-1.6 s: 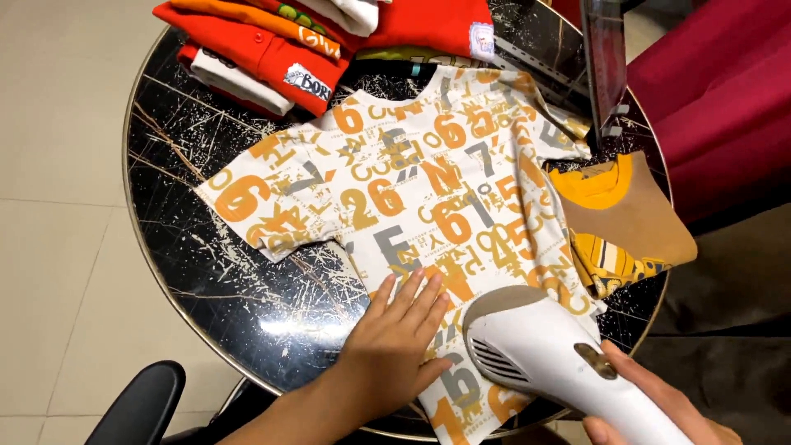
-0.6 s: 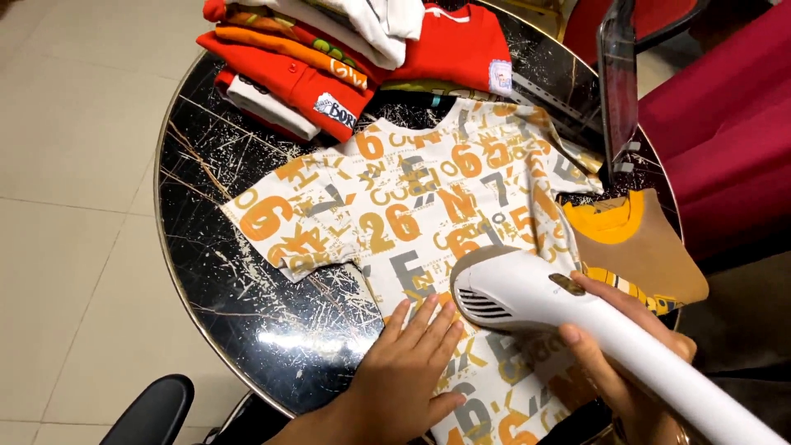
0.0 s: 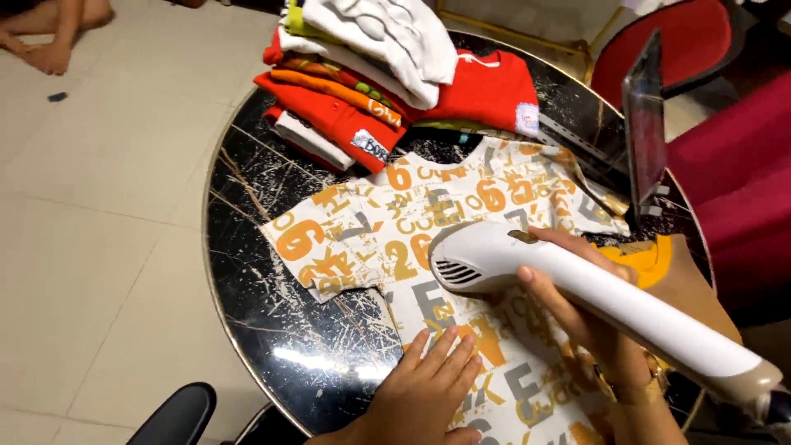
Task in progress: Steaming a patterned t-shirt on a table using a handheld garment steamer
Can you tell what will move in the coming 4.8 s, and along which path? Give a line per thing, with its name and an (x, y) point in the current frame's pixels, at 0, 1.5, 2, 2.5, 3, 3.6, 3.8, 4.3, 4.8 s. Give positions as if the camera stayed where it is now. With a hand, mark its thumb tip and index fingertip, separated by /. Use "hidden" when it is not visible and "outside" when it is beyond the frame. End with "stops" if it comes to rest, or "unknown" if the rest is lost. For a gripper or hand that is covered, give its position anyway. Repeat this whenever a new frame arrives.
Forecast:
white handheld garment steamer: (575, 279) (591, 294) (592, 302) (607, 293) (608, 296) (605, 294) stops
right hand: (522, 273)/(533, 235) (538, 289)/(548, 249) (538, 296)/(545, 257) (551, 285)/(560, 249) stops

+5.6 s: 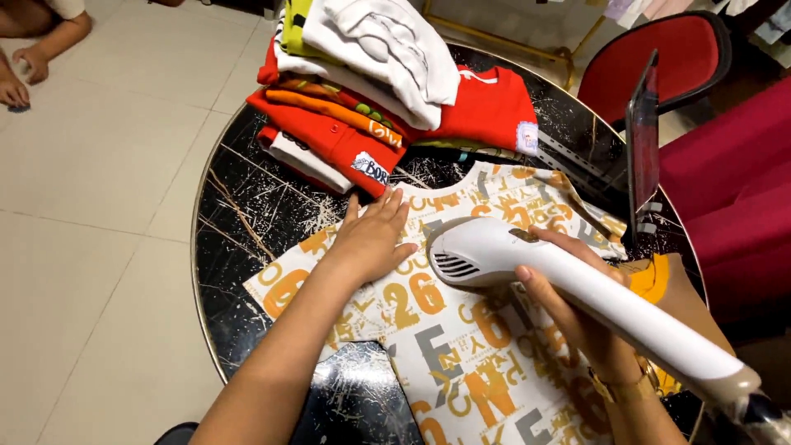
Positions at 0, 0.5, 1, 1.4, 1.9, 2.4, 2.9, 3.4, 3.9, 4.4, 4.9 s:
white handheld garment steamer: (571, 278) (539, 236) (527, 226) (541, 227) (569, 221) (585, 224) (552, 240) (549, 246) (545, 252) stops
left hand: (413, 247)/(406, 205) (405, 249)/(394, 205) (412, 254)/(397, 203) (412, 253)/(395, 202) (413, 254)/(395, 203) (408, 250)/(393, 196) (382, 225)/(389, 204) stops
right hand: (520, 267)/(534, 227) (489, 228)/(505, 191) (480, 219)/(498, 182) (491, 221)/(510, 184) (519, 212)/(539, 180) (535, 217)/(548, 191) (499, 234)/(511, 195) (494, 241)/(501, 202) (491, 250)/(493, 207) (489, 254)/(490, 211) (489, 257)/(491, 213)

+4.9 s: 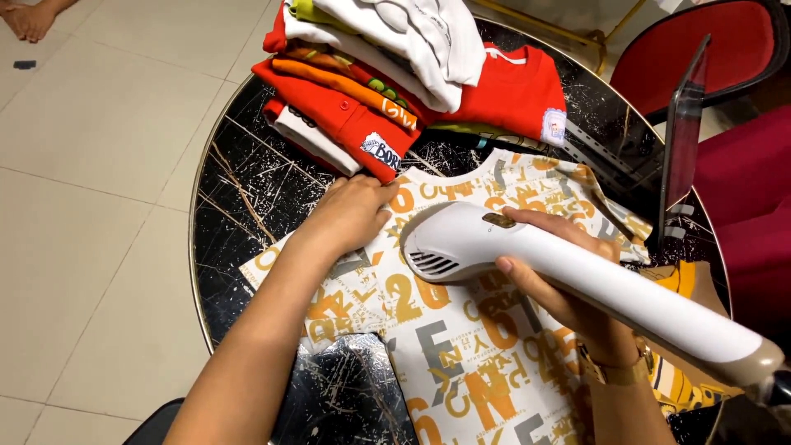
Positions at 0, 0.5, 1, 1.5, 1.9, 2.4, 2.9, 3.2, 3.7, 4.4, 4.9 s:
white handheld garment steamer: (564, 262) (566, 261) (570, 268) (537, 280) (537, 277) (537, 276) (553, 294) (552, 301) (556, 304) stops
left hand: (388, 213)/(397, 191) (397, 235)/(398, 187) (396, 242)/(400, 184) (359, 199)/(369, 190) (360, 219)/(336, 224) (350, 212)/(325, 212) (334, 350)/(337, 327) (331, 421)/(328, 385) (339, 377)/(342, 361) (315, 351)/(305, 345) (389, 335)/(351, 276)
right hand: (502, 256)/(508, 208) (503, 255)/(510, 207) (506, 271)/(516, 220) (473, 282)/(482, 232) (473, 277)/(482, 228) (475, 277)/(486, 226) (487, 291)/(500, 240) (489, 294)/(502, 244) (496, 298)/(507, 251) (495, 296)/(508, 248) (499, 295)/(508, 244)

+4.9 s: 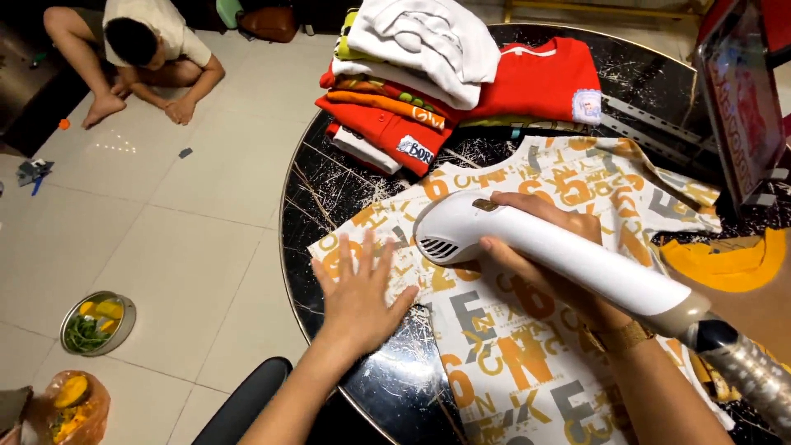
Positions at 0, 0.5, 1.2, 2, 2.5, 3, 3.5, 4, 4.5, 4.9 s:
white handheld garment steamer: (544, 246) (544, 245) (544, 244) (545, 246) (544, 245) (541, 242) (539, 240) (538, 240) (519, 251) (481, 278)
left hand: (414, 287)/(387, 245) (400, 260)/(393, 227) (411, 242)/(388, 212) (415, 251)/(379, 198) (418, 275)/(401, 233) (359, 265)/(326, 235) (422, 344)/(402, 300) (411, 341)/(392, 313) (408, 338)/(393, 312) (402, 333)/(389, 322)
right hand: (490, 239)/(493, 195) (485, 238)/(489, 194) (484, 235)/(490, 190) (487, 239)/(491, 194) (488, 239)/(489, 194) (485, 237)/(488, 194) (484, 243)/(490, 202) (484, 241)/(489, 200) (470, 260)/(471, 213) (432, 290)/(430, 239)

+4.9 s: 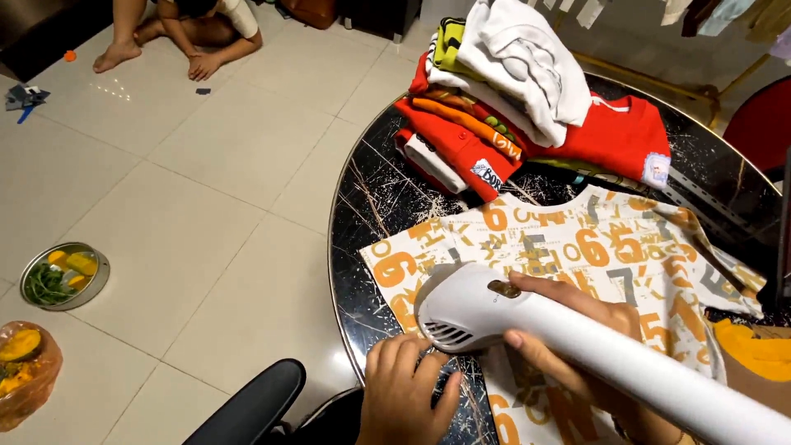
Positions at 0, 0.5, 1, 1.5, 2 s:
white handheld garment steamer: (573, 337) (559, 326) (559, 334) (531, 336) (495, 310)
left hand: (459, 373)/(444, 358) (460, 373)/(439, 378) (455, 371)/(438, 380) (451, 367)/(436, 380) (456, 369)/(444, 344)
right hand: (511, 338)/(516, 282) (495, 322)/(500, 271) (501, 339)/(499, 284) (469, 337)/(474, 282) (434, 307)/(442, 254)

